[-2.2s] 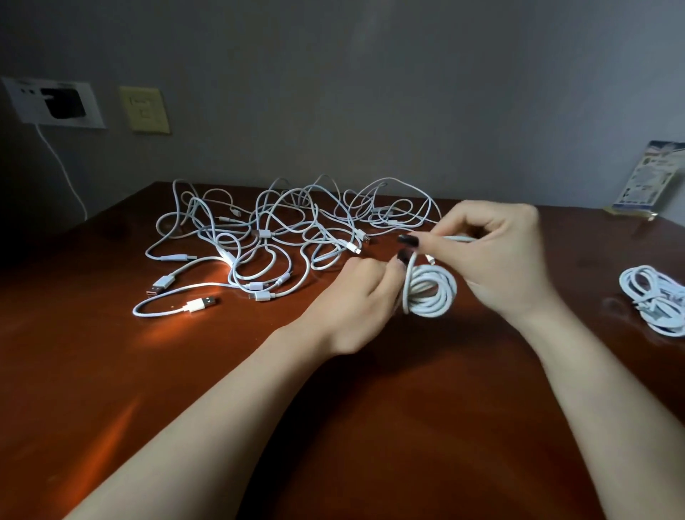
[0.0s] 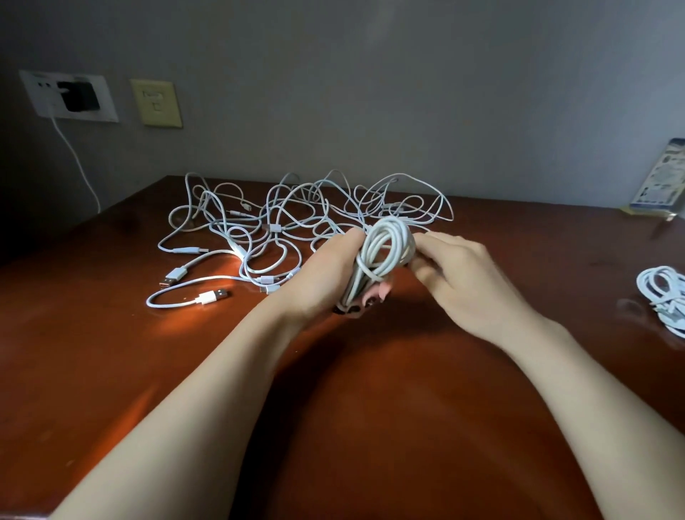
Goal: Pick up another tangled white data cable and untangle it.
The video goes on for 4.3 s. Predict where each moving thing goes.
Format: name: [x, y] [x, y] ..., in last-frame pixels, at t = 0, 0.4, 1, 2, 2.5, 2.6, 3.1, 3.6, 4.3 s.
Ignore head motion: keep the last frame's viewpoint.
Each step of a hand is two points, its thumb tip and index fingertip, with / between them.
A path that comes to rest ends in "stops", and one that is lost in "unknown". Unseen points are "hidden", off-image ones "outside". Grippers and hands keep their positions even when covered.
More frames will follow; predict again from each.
white data cable: [378, 257] [363, 247] [351, 246] [417, 290] [395, 242] [392, 239] [406, 247] [409, 247] [405, 252]
right hand: [406, 256]/[388, 253] [389, 271]/[380, 278] [373, 290]/[372, 297] [395, 234]/[399, 268] [393, 242]/[384, 240] [395, 239]/[384, 235] [414, 247]/[399, 239] [418, 239]/[401, 220] [406, 250]/[407, 231]

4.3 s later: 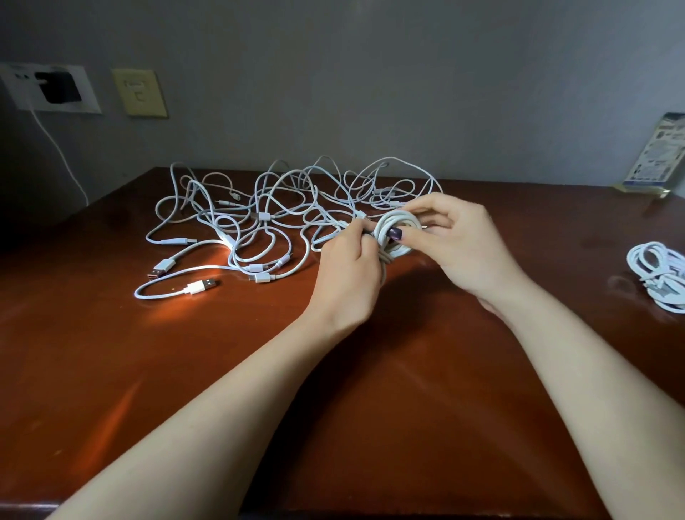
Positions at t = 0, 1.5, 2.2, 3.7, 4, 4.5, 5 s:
left hand: [362, 233]/[383, 244] [365, 223]/[381, 240] [363, 224]/[372, 244] [396, 236]/[406, 239] [404, 236]/[416, 240] [398, 233]/[404, 241] [400, 239]/[409, 237]
right hand: [393, 233]/[393, 213] [405, 214]/[392, 205] [402, 211]/[412, 244] [413, 225]/[401, 233] [416, 219]/[404, 227] [406, 220]/[394, 224] [409, 219]/[391, 228]

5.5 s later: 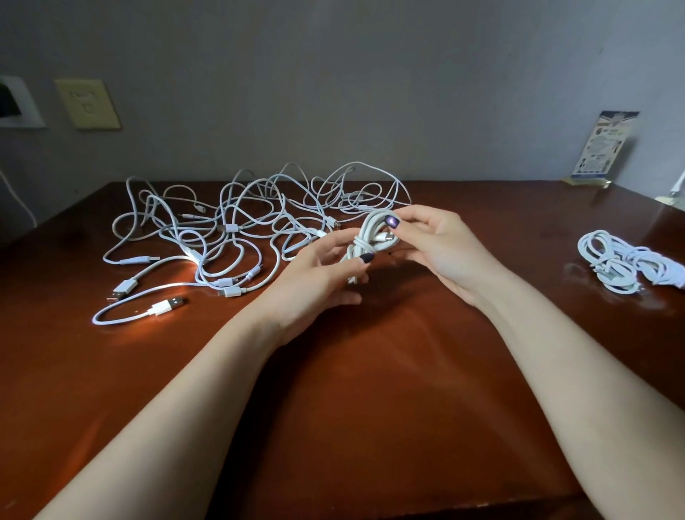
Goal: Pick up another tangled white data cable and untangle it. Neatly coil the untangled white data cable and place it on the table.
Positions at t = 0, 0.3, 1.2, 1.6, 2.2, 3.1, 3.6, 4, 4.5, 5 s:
white data cable: [370, 237] [371, 225] [520, 236] [560, 252] [575, 259] stops
white data cable: [375, 187] [375, 187] [375, 187] [375, 187] [375, 187] [357, 113] [328, 99] [387, 73] outside [408, 217]
left hand: [367, 263]/[381, 235] [361, 257]/[369, 229] [451, 287]/[451, 239] [480, 284]/[483, 248] [365, 239]/[363, 242] outside/[337, 17] outside outside/[224, 5] [339, 59]/[386, 64] [314, 184]/[345, 197]
right hand: [386, 222]/[375, 219] [391, 213]/[374, 207] [511, 253]/[528, 210] [556, 256]/[576, 250] [387, 249]/[375, 227] [392, 158]/[388, 62] [375, 165]/[364, 132] [400, 119]/[407, 134] outside [413, 170]/[443, 115]

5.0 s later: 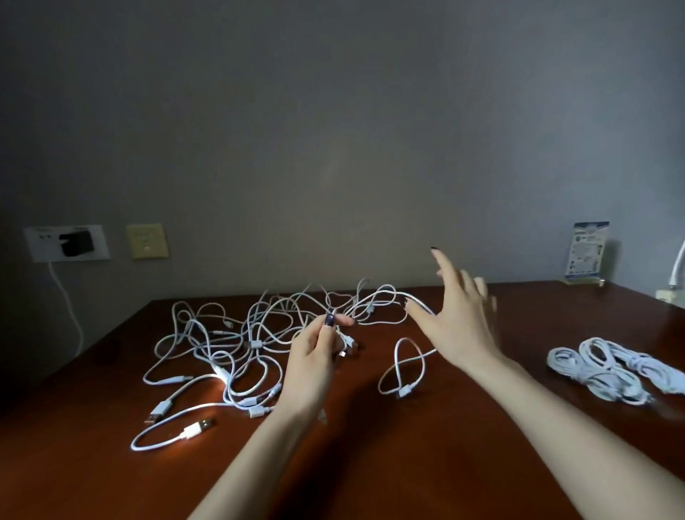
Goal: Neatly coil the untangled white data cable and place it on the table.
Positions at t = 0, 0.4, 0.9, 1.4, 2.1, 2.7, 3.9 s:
white data cable: [412, 332] [418, 323] [354, 363] [340, 374] [332, 345] [315, 357] [353, 399]
left hand: [329, 315]/[354, 325] [329, 317]/[346, 338] [305, 325]/[323, 328] [309, 326]/[325, 333] [323, 328]/[350, 329] [309, 330]/[325, 338] [361, 385]/[398, 404]
right hand: [410, 297]/[429, 253] [344, 355]/[335, 316] [350, 373]/[350, 392] [328, 390]/[349, 416] [330, 392]/[343, 418] [355, 393]/[374, 397] [353, 375]/[370, 373]

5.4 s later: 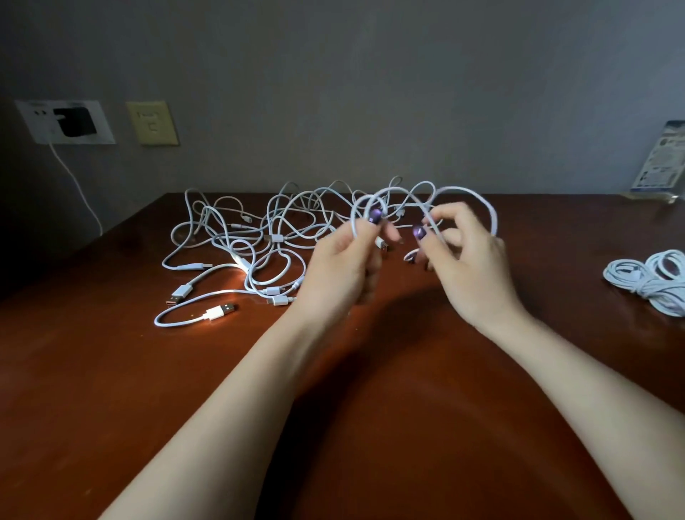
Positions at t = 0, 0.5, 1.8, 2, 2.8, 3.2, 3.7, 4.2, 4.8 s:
white data cable: [387, 209] [366, 221] [292, 227] [327, 227] [378, 262] [404, 265] [375, 247] [350, 232] [354, 227]
left hand: [378, 213]/[395, 244] [371, 220]/[396, 232] [301, 226]/[307, 234] [332, 234]/[337, 244] [363, 218]/[388, 262] [433, 289]/[422, 268] unknown
right hand: [415, 229]/[422, 226] [403, 251]/[391, 246] [359, 304]/[353, 303] [359, 290]/[359, 294] [387, 259]/[396, 261] [394, 252]/[410, 251] unknown

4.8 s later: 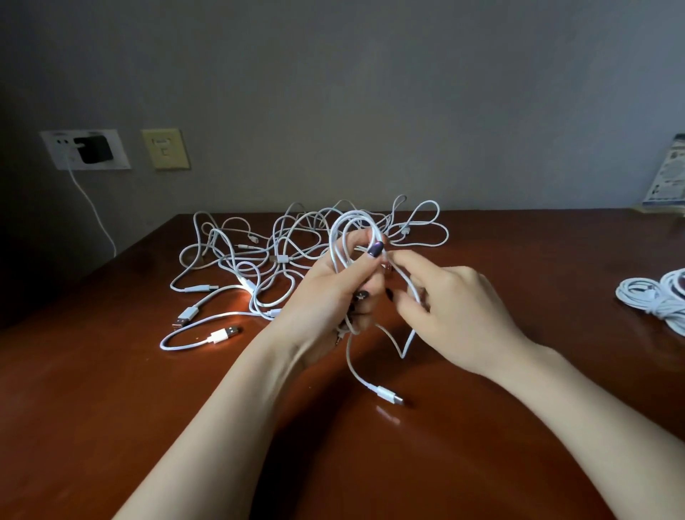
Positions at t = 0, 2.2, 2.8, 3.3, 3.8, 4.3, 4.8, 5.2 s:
white data cable: [355, 252] [388, 303] [368, 274] [391, 290] [412, 306] [356, 268] [386, 342] [419, 324]
left hand: [382, 249]/[383, 250] [412, 335]/[410, 327] [387, 276]/[398, 300] unknown
right hand: [396, 286]/[381, 269] [394, 303]/[404, 308] [398, 266]/[398, 245] unknown

